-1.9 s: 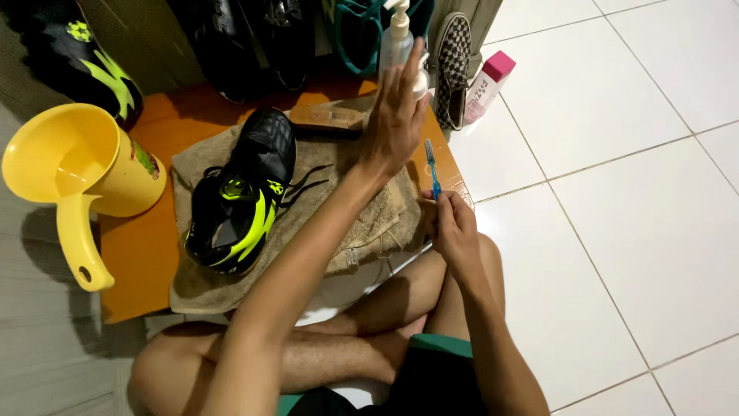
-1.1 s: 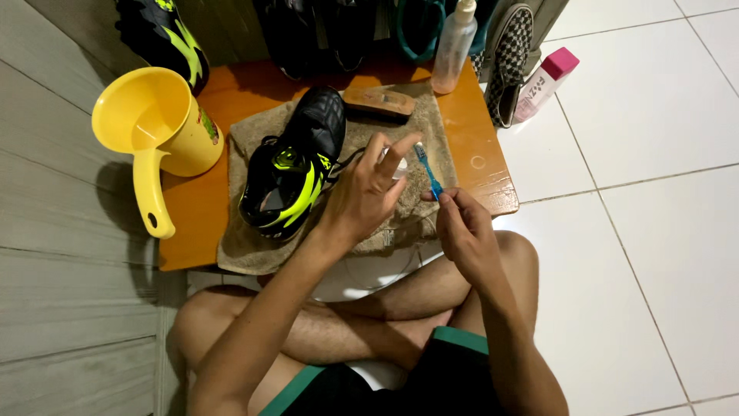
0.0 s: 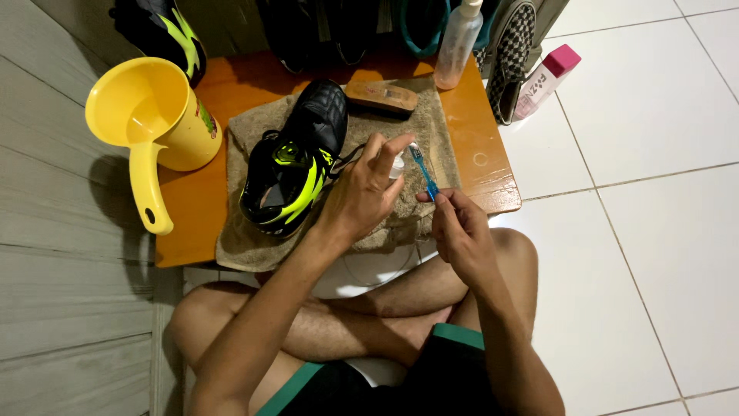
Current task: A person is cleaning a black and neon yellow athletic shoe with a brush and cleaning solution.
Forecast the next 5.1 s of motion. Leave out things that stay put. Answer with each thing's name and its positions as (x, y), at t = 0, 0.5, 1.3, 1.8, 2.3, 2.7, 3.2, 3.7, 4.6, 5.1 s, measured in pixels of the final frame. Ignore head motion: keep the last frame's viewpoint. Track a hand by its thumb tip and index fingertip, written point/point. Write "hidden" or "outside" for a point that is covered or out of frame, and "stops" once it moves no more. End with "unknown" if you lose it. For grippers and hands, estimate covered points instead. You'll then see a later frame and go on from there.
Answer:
blue toothbrush: (430, 183) (433, 185) (471, 186) (474, 189) (451, 197) (410, 206) (381, 201) (408, 198) (398, 194) (358, 186)
small pump bottle with orange liquid: (387, 174) (390, 173) (457, 104) (468, 99) (473, 104) stops
black and neon yellow athletic shoe: (296, 159) (296, 159) (296, 159) (296, 159) (296, 159) (303, 163) (331, 172) (340, 177) (336, 183) (321, 163)
left hand: (396, 173)/(416, 139) (394, 168)/(415, 134) (474, 100)/(471, 49) (493, 99)/(488, 70) (400, 176)/(396, 162) (308, 209)/(271, 197) (288, 185)/(274, 189) (360, 209)/(349, 155) (265, 172)/(236, 149) (285, 183)/(261, 164)
right hand: (440, 196)/(421, 198) (446, 199)/(424, 200) (479, 199)/(458, 205) (483, 203)/(468, 213) (458, 213)/(448, 218) (425, 218)/(400, 220) (402, 219)/(381, 228) (427, 205)/(402, 213) (412, 204)/(390, 210) (377, 205)/(361, 208)

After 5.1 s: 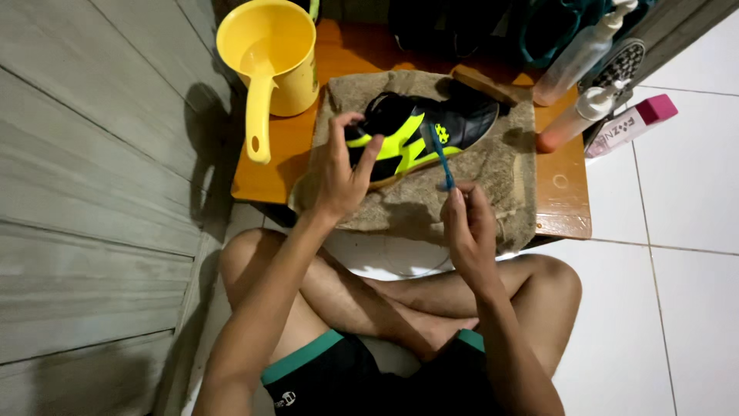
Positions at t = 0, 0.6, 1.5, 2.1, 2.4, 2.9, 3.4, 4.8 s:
blue toothbrush: (446, 168) (406, 165) (386, 176) (405, 179) (414, 185) (398, 179) (377, 175) (439, 154)
left hand: (381, 145)/(362, 123) (355, 124)/(353, 115) (334, 124)/(348, 108) (333, 126)/(348, 114) (333, 127)/(348, 113) (330, 128)/(349, 112) (331, 127)/(355, 109) (342, 125)/(347, 115)
right hand: (460, 191)/(441, 190) (422, 186)/(419, 166) (402, 194)/(395, 177) (407, 207)/(402, 191) (421, 208)/(417, 187) (408, 202)/(406, 181) (387, 196)/(383, 182) (437, 180)/(431, 170)

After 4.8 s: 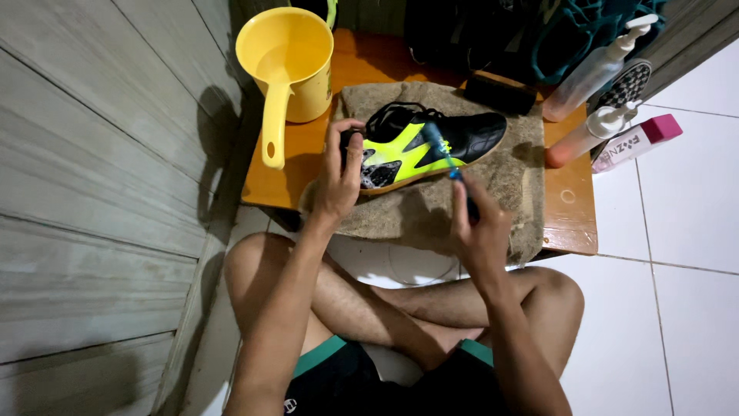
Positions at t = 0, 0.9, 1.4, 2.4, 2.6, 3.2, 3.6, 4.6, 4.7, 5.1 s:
blue toothbrush: (451, 166) (444, 186) (450, 186) (432, 199) (469, 182) (462, 168) (476, 166) (462, 182) (483, 172) (485, 172)
right hand: (448, 192)/(443, 181) (449, 208)/(444, 196) (443, 213)/(437, 205) (443, 216)/(438, 202) (474, 204)/(468, 189) (471, 182)/(468, 179) (481, 177)/(475, 176) (466, 199)/(466, 186) (478, 191)/(474, 184) (491, 185)/(494, 177)

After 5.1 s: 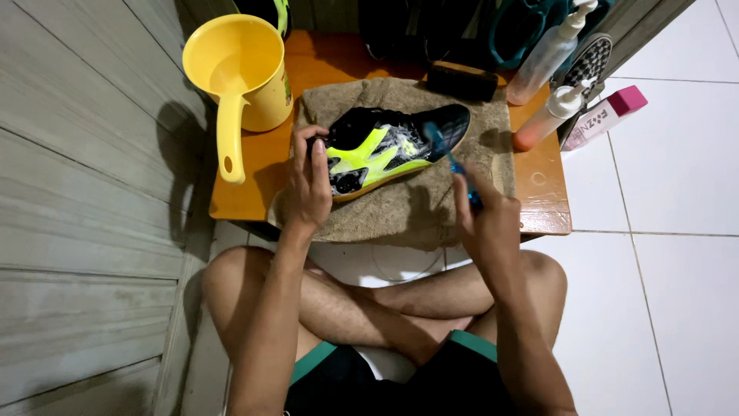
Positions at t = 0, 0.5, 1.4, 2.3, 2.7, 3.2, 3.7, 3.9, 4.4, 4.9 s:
blue toothbrush: (453, 163) (461, 154) (448, 172) (412, 178) (364, 191) (356, 195) (389, 187) (383, 198) (386, 193) (356, 170)
left hand: (317, 146)/(328, 135) (318, 148)/(328, 137) (316, 141)/(328, 134) (311, 139)/(324, 136) (298, 139)/(322, 127) (299, 143)/(327, 127) stops
right hand: (459, 176)/(463, 167) (470, 164)/(472, 158) (450, 193)/(447, 179) (421, 198)/(416, 182) (371, 211)/(369, 191) (366, 216)/(363, 201) (394, 216)/(389, 202) (388, 222)/(383, 206) (395, 212)/(389, 199) (367, 191)/(364, 178)

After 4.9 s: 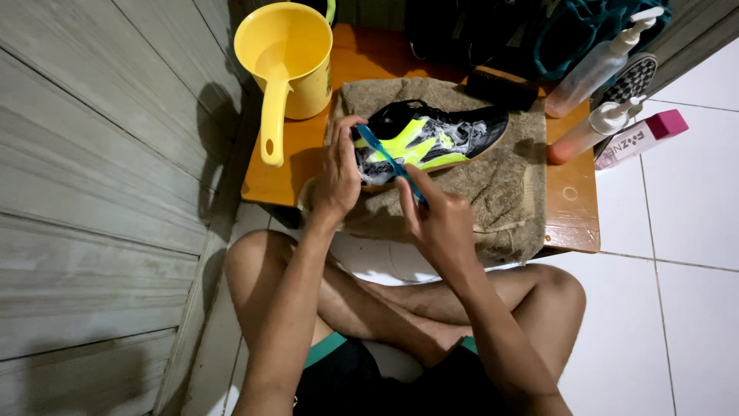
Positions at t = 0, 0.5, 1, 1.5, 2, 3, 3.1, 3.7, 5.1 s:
blue toothbrush: (393, 164) (418, 184) (452, 167) (446, 188) (476, 186) (489, 190) (492, 187) (503, 180) (512, 164)
left hand: (343, 133)/(367, 121) (342, 135)/(370, 124) (377, 145)/(375, 128) (363, 138)/(363, 122) (359, 135)/(356, 112) (347, 131)/(350, 114) (347, 132)/(351, 114) (360, 139)/(362, 114) (358, 143)/(359, 121)
right hand: (401, 186)/(399, 173) (423, 212)/(420, 199) (456, 187)/(453, 175) (444, 209)/(441, 197) (485, 199)/(481, 194) (481, 210)/(475, 201) (486, 209)/(479, 198) (514, 191)/(512, 187) (514, 173)/(509, 170)

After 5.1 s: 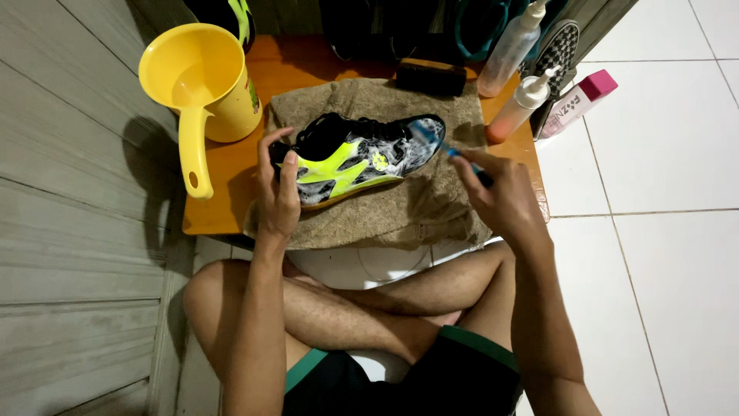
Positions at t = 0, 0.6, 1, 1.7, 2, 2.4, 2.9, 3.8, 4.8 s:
blue toothbrush: (449, 151) (466, 154) (446, 173) (426, 185) (429, 164) (438, 167) (447, 130) (464, 138) (436, 182)
right hand: (452, 161)/(449, 158) (462, 173)/(459, 168) (454, 186)/(451, 179) (430, 197)/(427, 193) (428, 178)/(427, 177) (444, 178)/(442, 173) (452, 136)/(451, 134) (466, 150)/(461, 147) (439, 199)/(433, 190)

